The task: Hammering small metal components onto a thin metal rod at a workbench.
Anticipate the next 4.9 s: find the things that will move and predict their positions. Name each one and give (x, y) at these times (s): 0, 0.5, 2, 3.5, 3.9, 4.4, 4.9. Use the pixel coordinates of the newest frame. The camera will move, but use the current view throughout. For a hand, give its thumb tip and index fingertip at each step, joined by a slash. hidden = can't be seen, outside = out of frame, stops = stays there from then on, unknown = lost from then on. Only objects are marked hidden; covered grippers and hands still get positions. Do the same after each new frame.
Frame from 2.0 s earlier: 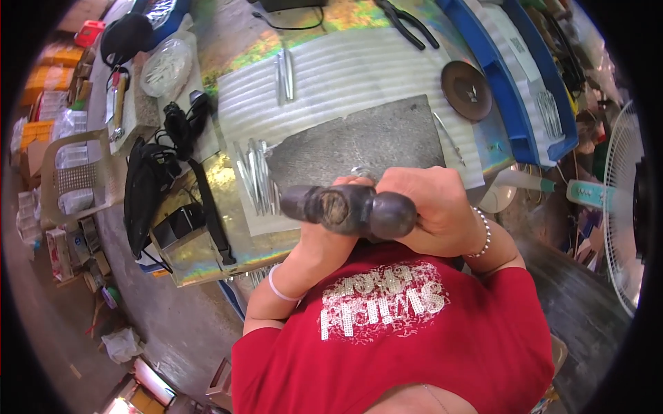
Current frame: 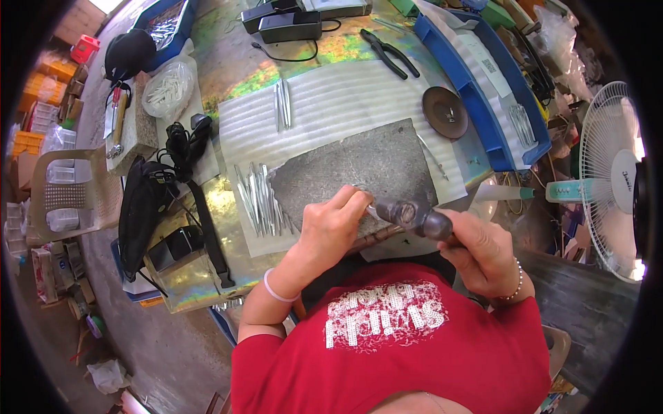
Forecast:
ball-peen hammer with wooden handle: (427, 223) (484, 246) (385, 163) stops
thin silver metal rod: (370, 207) (373, 207) (371, 237) (354, 246) (350, 255) (334, 234) (270, 172)
left hand: (351, 211)/(366, 204) (362, 206)/(366, 202) (366, 255)/(365, 243) (353, 246)/(357, 240) (347, 251)/(357, 230) (328, 245)/(334, 233) (254, 166)/(267, 159)
right hand: (442, 250)/(436, 210) (461, 269)/(458, 225) (373, 228)/(373, 225) (343, 230)/(346, 225) (336, 229)/(339, 227) (342, 215)/(337, 210) (369, 231)/(355, 206)

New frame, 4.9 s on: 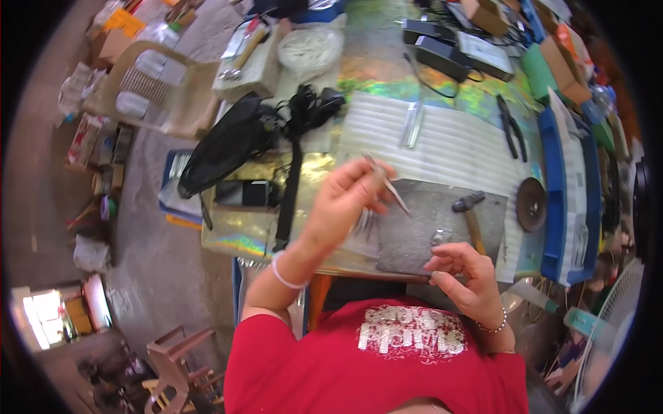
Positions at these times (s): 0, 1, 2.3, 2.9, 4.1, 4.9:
thin silver metal rod: (387, 184) (400, 131) hidden hidden hidden hidden
small open cardboard box: (484, 12) (488, 11) (506, 208) (543, 197) (585, 189) (589, 204)
small plastic bag of pins: hidden hidden (403, 181) (510, 180) (504, 226) (502, 227)
bunch of loose metal pins: hidden hidden (436, 172) (483, 198) (526, 180) (530, 210)
left hand: (378, 172)/(389, 171) (405, 119)/(393, 114) (468, 217)/(459, 141) (517, 192)/(504, 125) (543, 195)/(571, 146) (534, 206)/(578, 185)
right hand: (438, 274)/(438, 249) (495, 30)/(501, 15) (481, 234)/(479, 217) (573, 207)/(571, 200) (566, 245)/(570, 237) (563, 245)/(567, 237)

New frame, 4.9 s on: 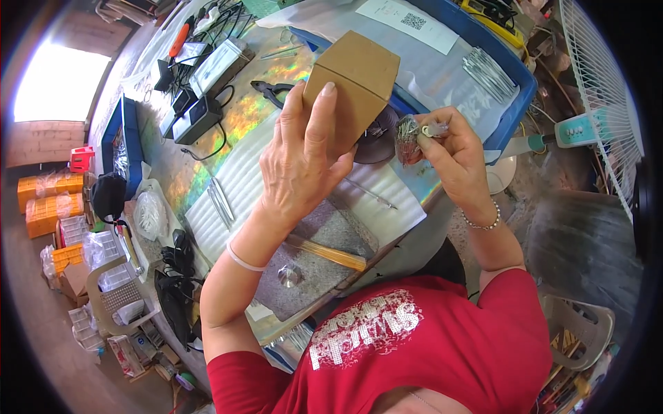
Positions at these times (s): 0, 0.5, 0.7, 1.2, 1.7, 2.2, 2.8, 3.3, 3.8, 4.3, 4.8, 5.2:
ball-peen hammer with wooden handle: (314, 248) (314, 248) (314, 248) (314, 248) (314, 248) (314, 248) (300, 230) (340, 241) (344, 246) (394, 211) (367, 115) (366, 110)
small open cardboard box: (350, 91) (340, 89) (312, 96) (278, 121) (204, 35) (221, 21) (199, 46) (168, 92) hidden hidden hidden hidden
small plastic bag of pins: (412, 138) (411, 136) (403, 125) (320, 99) (272, 56) (225, 18) hidden hidden hidden hidden hidden hidden
thin silver metal rod: hidden hidden hidden hidden hidden hidden hidden hidden (238, 276) (221, 277) (242, 309) (257, 300)
left hand: (342, 150)/(329, 83) (339, 146)/(309, 78) (327, 137)/(264, 76) (263, 125)/(254, 112) (187, 41)/(198, 42) (209, 20)/(195, 34) (178, 244)/(166, 226) (212, 279)/(207, 271) (234, 279)/(226, 268) (227, 286)/(215, 273) (239, 310)/(222, 309) (266, 295)/(258, 290)
right hand: (423, 139)/(420, 123) (420, 135)/(417, 122) (413, 126)/(411, 116) (308, 113)/(305, 98) (340, 174)/(323, 154) (375, 215)/(366, 200) (332, 236)/(318, 227) (345, 252)/(345, 247) (344, 257)/(343, 252) (381, 219)/(373, 212) (368, 124)/(372, 113) (373, 123)/(380, 120)

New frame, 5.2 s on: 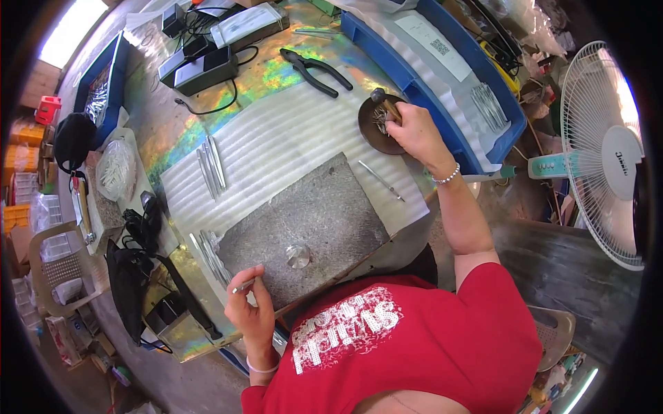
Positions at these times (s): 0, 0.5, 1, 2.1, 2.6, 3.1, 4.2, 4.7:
ball-peen hammer with wooden handle: (391, 109) (415, 118) (324, 250) (312, 249) (309, 248) (319, 246) (325, 249) (323, 241)
thin silver metal rod: (245, 286) (235, 286) (312, 272) (282, 277) (262, 273) (250, 277) stops
left hand: (254, 282)/(248, 273) (245, 286)/(240, 274) (320, 285)/(316, 262) (300, 281)/(294, 278) (285, 280)/(286, 275) (260, 277)/(270, 267) (256, 279)/(265, 274) (277, 271)/(277, 267)
right hand: (393, 122)/(398, 121) (398, 130)/(399, 131) (325, 278)/(326, 275) (301, 264)/(307, 273) (296, 272)/(299, 272) (304, 273)/(305, 269) (308, 277)/(304, 253) (318, 258)/(310, 231)

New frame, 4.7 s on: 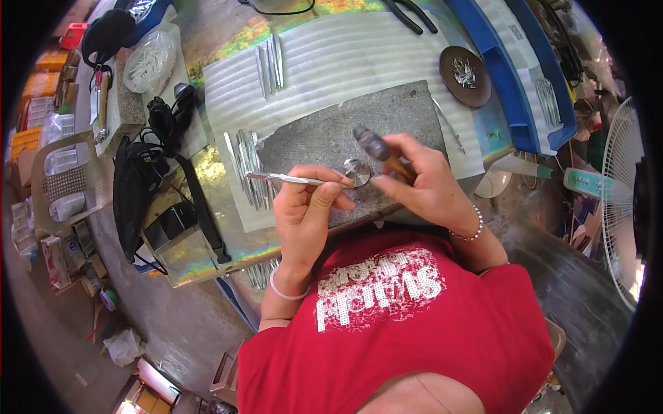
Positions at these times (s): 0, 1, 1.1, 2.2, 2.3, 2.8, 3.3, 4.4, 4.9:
ball-peen hammer with wooden handle: (392, 161) (415, 164) (415, 164) (410, 183) (402, 201) (441, 224) (430, 242) (413, 154) (387, 150)
thin silver metal rod: (297, 180) (316, 184) (316, 184) (371, 208) (377, 207) (378, 190) hidden (290, 176) (289, 172)
left hand: (334, 183)/(333, 178) (345, 179)/(347, 179) (345, 179)/(347, 178) (355, 195)/(364, 177) (359, 197)/(368, 182) (360, 188)/(365, 181) unknown
right hand: (380, 180)/(380, 147) (400, 177)/(396, 157) (400, 177)/(396, 157) (398, 205)/(395, 168) (386, 224)/(387, 195) (454, 243)/(449, 200) (450, 257)/(441, 222) (428, 171)/(420, 136) (464, 144)/(463, 125)

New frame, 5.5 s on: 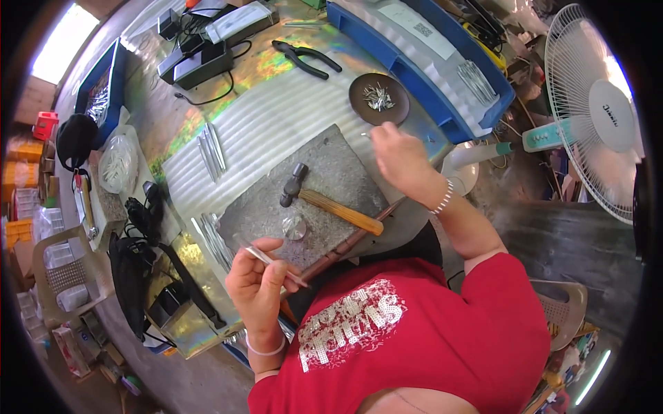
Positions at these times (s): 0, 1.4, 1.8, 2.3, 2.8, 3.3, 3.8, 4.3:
ball-peen hammer with wooden handle: (326, 204) (326, 204) (326, 204) (326, 204) (326, 204) (326, 204) (326, 204) (318, 192)
thin silver metal rod: (269, 261) (307, 259) (317, 284) (308, 274) (311, 280) (319, 259) (257, 245) (261, 230)
pointed metal compass leg: (370, 137) (294, 261) (302, 279) (303, 283) (306, 290) (317, 267) (381, 163) (356, 158)
left hand: (275, 258)/(282, 249) (314, 270)/(309, 265) (317, 266)/(313, 270) (303, 258)/(306, 259) (320, 266)/(308, 273) (328, 259)/(318, 257) (276, 249)/(268, 247) (285, 230)/(281, 225)
right hand: (383, 150)/(380, 140) (306, 269)/(307, 257) (306, 252)/(317, 253) (290, 229)/(302, 235) (303, 233)/(314, 243) (317, 212)/(322, 222) (363, 134)/(370, 129) (350, 206)/(333, 180)

